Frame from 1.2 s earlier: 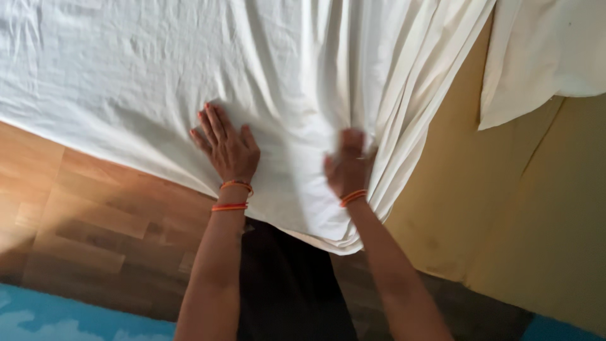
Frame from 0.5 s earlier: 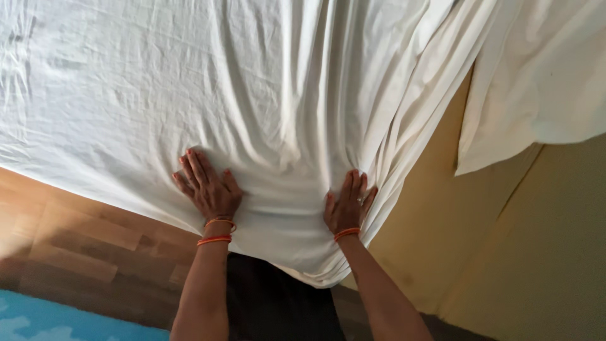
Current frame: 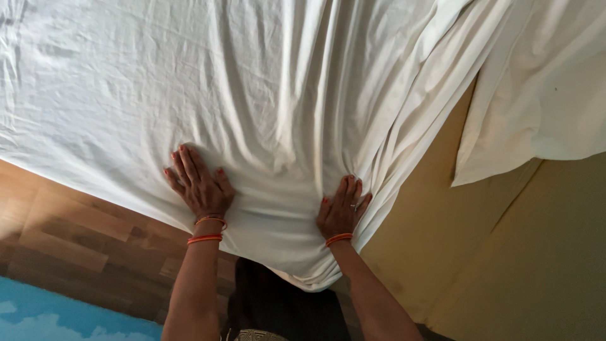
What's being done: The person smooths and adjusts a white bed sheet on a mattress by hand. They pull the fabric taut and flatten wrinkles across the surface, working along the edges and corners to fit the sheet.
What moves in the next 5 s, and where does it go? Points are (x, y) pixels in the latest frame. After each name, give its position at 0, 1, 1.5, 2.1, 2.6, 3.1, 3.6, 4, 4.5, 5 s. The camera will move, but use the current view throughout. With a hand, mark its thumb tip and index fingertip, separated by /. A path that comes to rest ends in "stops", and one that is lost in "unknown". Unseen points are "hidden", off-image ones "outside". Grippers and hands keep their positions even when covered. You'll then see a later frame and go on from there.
white bed sheet: (251, 114) (250, 129) (250, 130) (263, 132) (262, 140) (266, 143) (267, 143) (267, 142) (271, 142) (298, 153)
left hand: (218, 167)/(189, 146) (262, 191)/(230, 167) (260, 223)/(255, 196) (272, 182)/(241, 158) (310, 188)/(285, 165) stops
right hand: (327, 198)/(347, 178) (325, 200)/(345, 177) (326, 199)/(345, 177) (324, 199)/(346, 178) (323, 197)/(346, 178) (403, 183)/(403, 184) (340, 178)/(343, 171) (381, 185)/(384, 180) (375, 192)/(373, 196) (417, 263)/(420, 269)

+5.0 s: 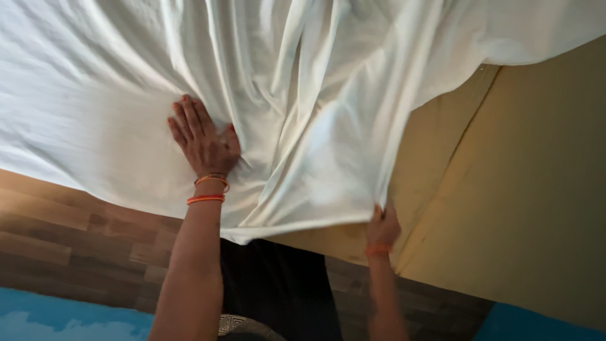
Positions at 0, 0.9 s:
right hand: (376, 205)/(381, 212) (320, 236)/(325, 204)

